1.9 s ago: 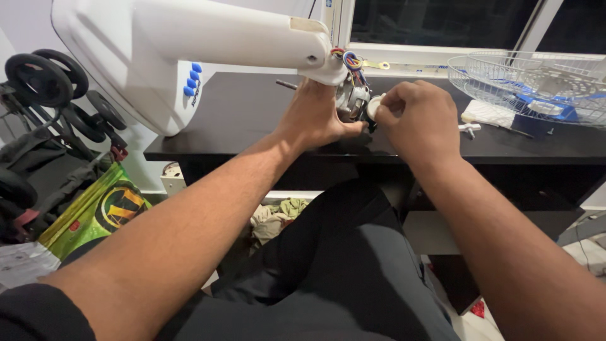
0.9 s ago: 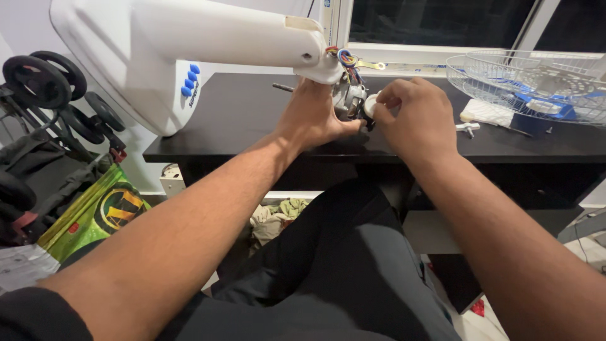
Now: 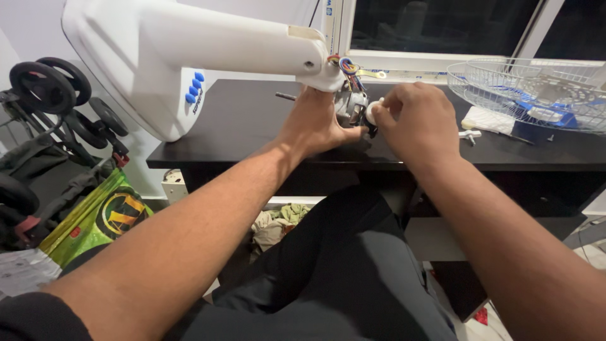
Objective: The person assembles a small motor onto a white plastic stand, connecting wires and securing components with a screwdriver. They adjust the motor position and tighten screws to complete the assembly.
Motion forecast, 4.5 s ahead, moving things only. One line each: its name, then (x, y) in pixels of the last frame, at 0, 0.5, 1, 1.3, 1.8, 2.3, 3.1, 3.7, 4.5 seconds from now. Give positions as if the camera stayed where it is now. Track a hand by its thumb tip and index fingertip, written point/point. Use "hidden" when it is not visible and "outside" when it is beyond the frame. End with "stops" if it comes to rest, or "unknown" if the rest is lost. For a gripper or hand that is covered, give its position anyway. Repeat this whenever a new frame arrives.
thin blue screwdriver: hidden hidden (417, 133) (417, 133) (417, 133) (420, 147) (400, 119) (382, 93) (378, 97)
left hand: (364, 133)/(345, 72) (362, 133)/(345, 76) (362, 133)/(344, 79) (360, 130)/(338, 77) (361, 130)/(339, 77) (360, 130)/(338, 74) (359, 131)/(337, 79) stops
right hand: (377, 110)/(389, 111) (377, 111)/(387, 111) (428, 116)/(430, 123) (509, 179)/(505, 179) (435, 150)/(448, 130) (430, 174)/(426, 155) (431, 131)/(429, 131) (390, 85)/(390, 77) (385, 84)/(381, 80)

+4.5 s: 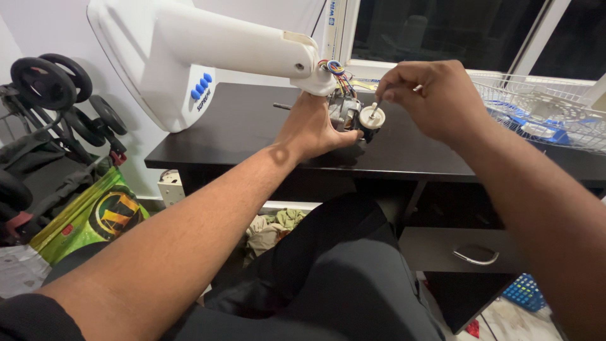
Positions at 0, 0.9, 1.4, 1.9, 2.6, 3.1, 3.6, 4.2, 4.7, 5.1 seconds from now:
white table fan stand with exposed motor: (241, 50) (241, 55) (237, 57) (237, 63) (238, 69) (237, 89) (237, 90) stops
thin blue screwdriver: (378, 106) (381, 116) (382, 123) (385, 128) stops
left hand: (357, 139)/(336, 86) (359, 141)/(343, 89) (359, 143)/(342, 89) (358, 144)/(348, 102) (363, 146)/(354, 93) (362, 146)/(353, 96) (364, 148)/(355, 90) (364, 147)/(357, 93) (361, 148)/(357, 97) (362, 147)/(354, 99)
right hand: (385, 93)/(381, 90) (393, 113)/(396, 107) (394, 125)/(393, 121) (397, 120)/(391, 128) (392, 139)/(400, 127) (397, 126)/(398, 129) (392, 135)/(400, 126) (393, 123)/(393, 125) (393, 130)/(393, 129) (393, 126)/(395, 132)

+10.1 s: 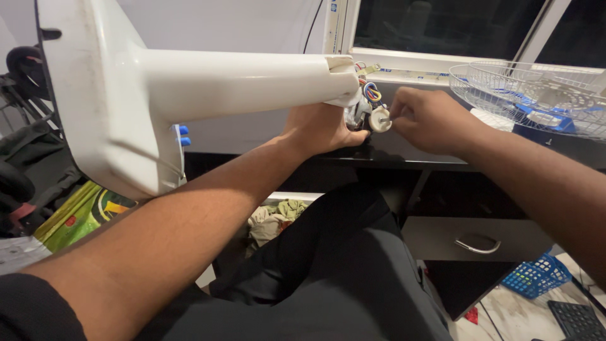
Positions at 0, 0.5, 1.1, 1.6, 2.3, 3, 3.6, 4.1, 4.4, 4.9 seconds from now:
white table fan stand with exposed motor: (233, 82) (232, 82) (233, 79) (232, 79) (230, 80) (217, 63) (225, 46) (246, 46) (249, 46) (255, 43)
thin blue screwdriver: (388, 118) (389, 119) (387, 115) (388, 117) hidden hidden (417, 139) (417, 139) (417, 139) hidden
left hand: (367, 135)/(353, 88) (366, 136)/(352, 88) (366, 134)/(351, 86) (367, 135)/(352, 85) (365, 136)/(352, 89) (367, 126)/(342, 90) (368, 126)/(350, 83) (367, 121)/(359, 91) stops
right hand: (398, 123)/(398, 117) (393, 124)/(396, 117) (395, 112)/(396, 117) (398, 117)/(397, 117) (387, 117)/(395, 121) (428, 118)/(423, 116) (373, 77)/(364, 65) (393, 95)/(386, 82) (390, 102)/(392, 91) (376, 105)/(381, 86)

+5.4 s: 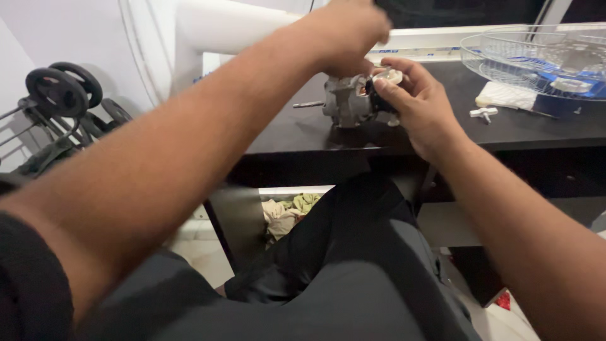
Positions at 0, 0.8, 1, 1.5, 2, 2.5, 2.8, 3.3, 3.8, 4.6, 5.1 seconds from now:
white table fan stand with exposed motor: (237, 28) (259, 32) (260, 30) (271, 33) (272, 31) (273, 31) (274, 29) (276, 29) (283, 32) stops
left hand: (381, 65)/(387, 38) (381, 63)/(383, 64) (380, 63)/(379, 65) (388, 62)/(388, 64) (392, 69)/(395, 66) (393, 73)/(397, 67) (393, 70)/(400, 66) (401, 76)/(402, 69) (391, 71)/(399, 65) (411, 78)/(394, 65) (408, 76)/(397, 65)
right hand: (380, 81)/(380, 62) (398, 76)/(385, 58) (397, 80)/(389, 58) (408, 70)/(393, 53) (404, 76)/(393, 55) (401, 79)/(393, 59) (402, 80)/(394, 59) (403, 80)/(391, 60) (396, 79)/(388, 63) (392, 90)/(384, 97) (398, 91)/(385, 94)

